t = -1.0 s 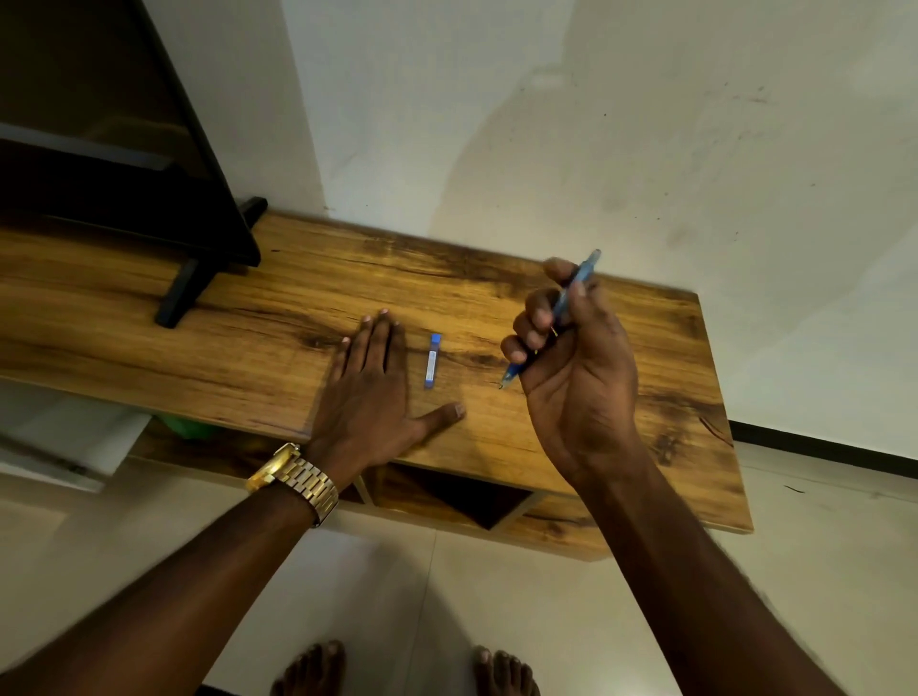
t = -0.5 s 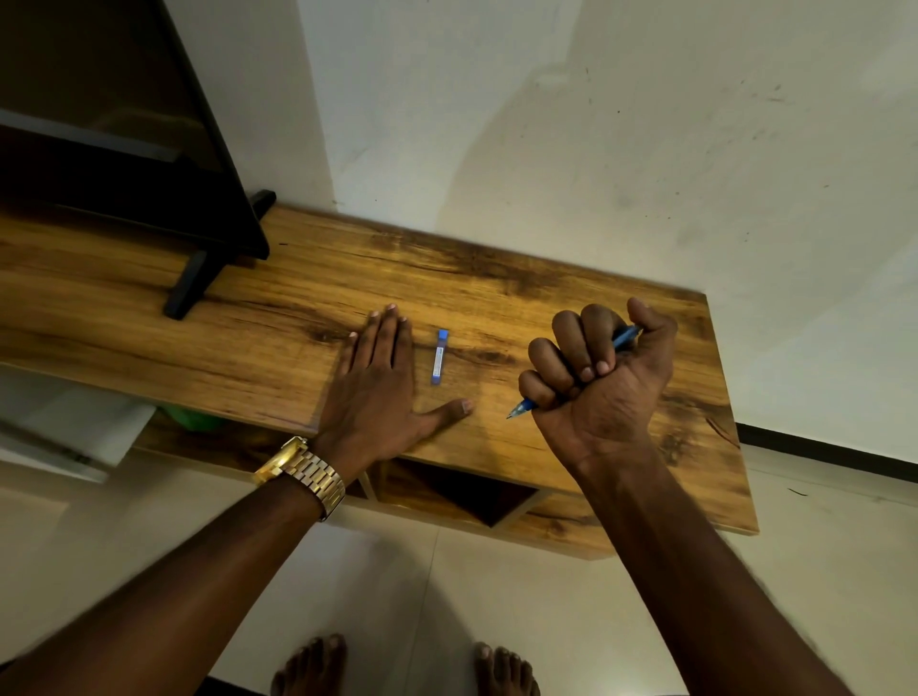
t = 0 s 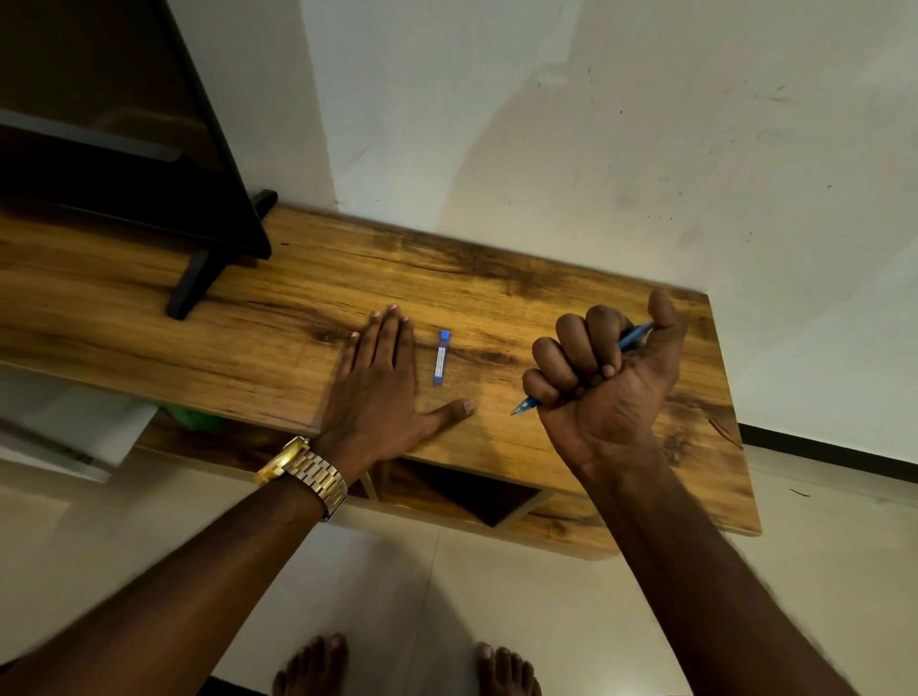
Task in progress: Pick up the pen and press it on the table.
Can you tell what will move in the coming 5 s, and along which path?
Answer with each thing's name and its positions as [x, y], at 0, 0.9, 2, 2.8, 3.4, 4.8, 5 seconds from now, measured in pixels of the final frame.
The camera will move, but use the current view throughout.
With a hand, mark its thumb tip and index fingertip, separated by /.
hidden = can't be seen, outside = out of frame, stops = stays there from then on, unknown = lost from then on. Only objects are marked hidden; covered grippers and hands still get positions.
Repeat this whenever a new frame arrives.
right hand: [647, 290]/[611, 372] [668, 286]/[617, 372] [669, 287]/[612, 374] [640, 291]/[614, 370] [638, 291]/[617, 370] [660, 298]/[622, 368] [644, 307]/[622, 367]

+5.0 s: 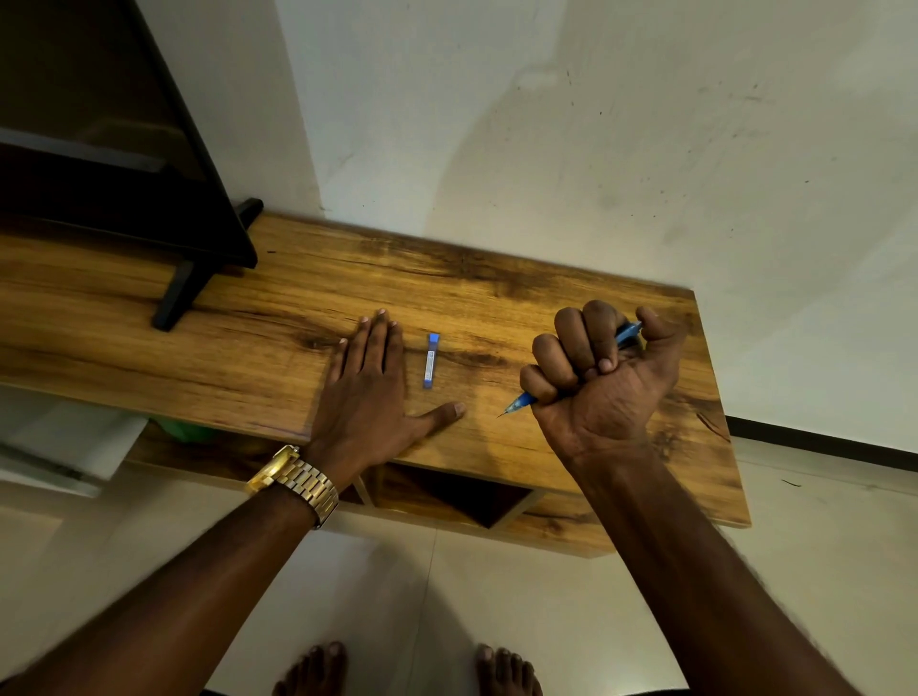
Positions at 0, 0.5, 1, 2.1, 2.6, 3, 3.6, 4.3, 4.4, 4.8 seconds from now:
blue mechanical pencil: [575, 367] [580, 366] [587, 367] [583, 365] [603, 361] [623, 364] [610, 367] [587, 370] [577, 359] [536, 338]
left hand: [464, 405]/[392, 316] [464, 406]/[393, 316] [464, 405]/[394, 315] [465, 406]/[394, 315] [452, 380]/[400, 314] [492, 389]/[445, 394] [502, 397]/[452, 399] [513, 404]/[462, 409] [512, 404]/[461, 409] [488, 409]/[463, 350]
right hand: [626, 306]/[606, 365] [637, 307]/[614, 364] [647, 309]/[620, 363] [643, 311]/[616, 364] [670, 317]/[637, 362] [689, 329]/[665, 365] [668, 324]/[645, 363] [639, 309]/[616, 353] [630, 295]/[595, 333] [536, 324]/[519, 321]

